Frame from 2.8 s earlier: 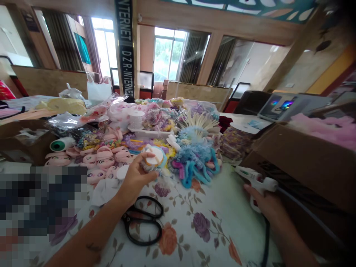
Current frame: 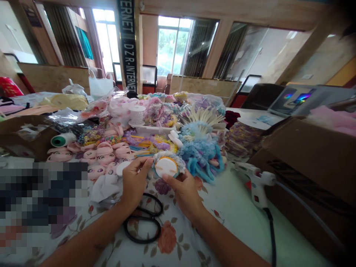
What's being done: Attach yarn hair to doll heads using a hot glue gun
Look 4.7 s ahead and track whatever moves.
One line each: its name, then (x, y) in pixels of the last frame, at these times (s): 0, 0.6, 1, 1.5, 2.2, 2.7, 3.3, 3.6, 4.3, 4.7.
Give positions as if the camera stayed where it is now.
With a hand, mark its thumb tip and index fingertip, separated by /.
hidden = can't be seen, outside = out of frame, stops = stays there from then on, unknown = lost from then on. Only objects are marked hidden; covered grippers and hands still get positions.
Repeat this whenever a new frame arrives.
doll head with pastel yarn hair: (167, 168) (169, 166) (167, 167) (165, 165) (161, 165) (161, 168) (164, 173) (172, 187) (169, 187) (162, 180)
left hand: (151, 159)/(153, 160) (156, 162)/(156, 158) (163, 167)/(155, 158) (163, 165)/(154, 156) (159, 163)/(149, 153) (159, 165)/(154, 160) (160, 167)/(160, 166) (166, 181)/(168, 177) (163, 186)/(168, 182) (158, 181)/(154, 173)
right hand: (164, 174)/(169, 158) (166, 171)/(171, 160) (164, 172)/(169, 164) (162, 173)/(168, 165) (178, 169)/(176, 166) (177, 174)/(175, 164) (181, 168)/(179, 165) (190, 164)/(190, 162) (181, 180)/(185, 150) (174, 181)/(175, 162)

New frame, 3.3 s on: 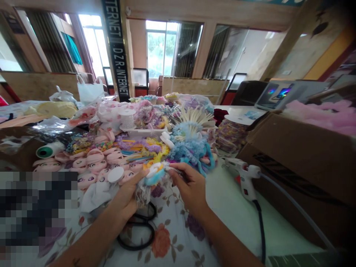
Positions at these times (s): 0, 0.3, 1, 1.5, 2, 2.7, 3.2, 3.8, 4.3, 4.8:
doll head with pastel yarn hair: (154, 176) (162, 189) (159, 189) (152, 183) (158, 185) (164, 194) (168, 199) (169, 202) (167, 198) (159, 186)
left hand: (151, 169)/(151, 168) (157, 183)/(160, 179) (153, 189)/(159, 184) (148, 184)/(145, 177) (151, 182)/(148, 176) (162, 203)/(174, 197) (164, 206)/(177, 199) (163, 207)/(175, 198) (162, 205)/(176, 198) (154, 192)/(167, 185)
right hand: (170, 169)/(169, 167) (177, 165)/(178, 163) (169, 182)/(174, 151) (162, 183)/(164, 164) (180, 164)/(174, 164) (178, 164)/(175, 161) (202, 201)/(200, 197) (169, 180)/(167, 185) (183, 160)/(180, 160) (243, 187)/(248, 187)

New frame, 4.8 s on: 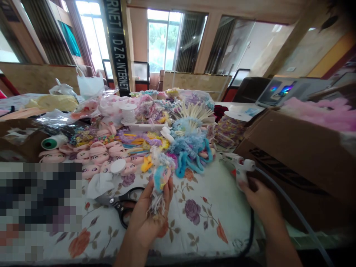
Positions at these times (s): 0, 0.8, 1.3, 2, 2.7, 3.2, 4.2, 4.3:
white hot glue gun: (241, 167) (220, 179) (199, 167) (201, 166) (234, 181) (210, 202) (205, 199) (205, 199)
left hand: (155, 181)/(167, 176) (159, 182)/(170, 177) (163, 182)/(171, 178) (161, 182)/(173, 174) (151, 179)/(163, 174) stops
right hand: (239, 180)/(244, 180) (182, 187)/(176, 199) (179, 175)/(173, 176) (181, 175)/(176, 183) (205, 194)/(195, 205) (194, 213)/(187, 212) (191, 210)/(191, 223) (191, 210)/(192, 224)

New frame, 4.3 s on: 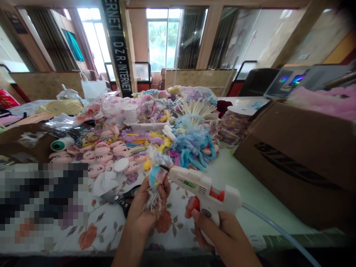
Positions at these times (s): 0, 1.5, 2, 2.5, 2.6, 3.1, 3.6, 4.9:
white hot glue gun: (204, 194) (202, 195) (203, 206) (248, 162) stops
doll head with pastel yarn hair: (156, 175) (155, 175) (154, 172) (138, 164) (140, 165) (152, 165) (159, 168) (164, 172)
left hand: (152, 177)/(162, 173) (154, 180)/(162, 174) (148, 176)/(160, 170) (134, 169)/(146, 162) (135, 170)/(147, 162) (147, 169)/(157, 163) (155, 168)/(148, 160) (157, 176)/(146, 163)
right hand: (191, 205)/(192, 219) (189, 207)/(190, 223) (199, 210)/(193, 202) unknown

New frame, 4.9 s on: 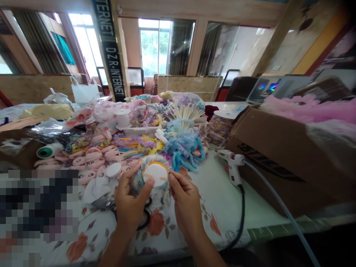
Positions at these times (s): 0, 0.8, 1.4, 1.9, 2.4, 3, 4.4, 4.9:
doll head with pastel yarn hair: (155, 174) (153, 153) stops
left hand: (149, 178)/(139, 167) (149, 155)/(140, 150) (152, 156)/(144, 151) (151, 158)/(144, 154) (151, 158)/(143, 154) (150, 158)/(143, 153) (151, 157)/(144, 150) (151, 156)/(144, 150)
right hand: (170, 174)/(166, 170) (159, 158)/(165, 148) (159, 159)/(163, 153) (158, 161)/(163, 157) (157, 161)/(162, 157) (157, 161)/(162, 158) (161, 157)/(165, 155) (161, 157)/(165, 155)

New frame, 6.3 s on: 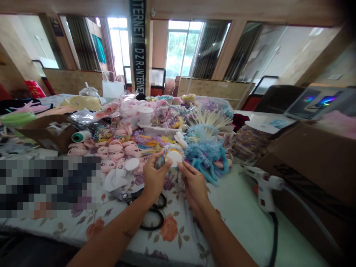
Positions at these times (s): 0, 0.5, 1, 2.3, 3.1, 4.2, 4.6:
doll head with pastel yarn hair: (174, 158) (172, 158) (179, 158) (167, 161) (166, 161) (167, 160) (168, 159)
left hand: (171, 160)/(165, 151) (169, 159)/(163, 151) (171, 159)/(168, 153) (164, 153)/(163, 157) (166, 155)/(164, 158) (172, 158)/(165, 155) (173, 160)/(167, 154)
right hand: (178, 163)/(180, 159) (178, 161)/(180, 160) (185, 163)/(188, 160) (175, 171)/(169, 158) (177, 171)/(170, 158) (175, 168)/(171, 160) (176, 171)/(171, 165)

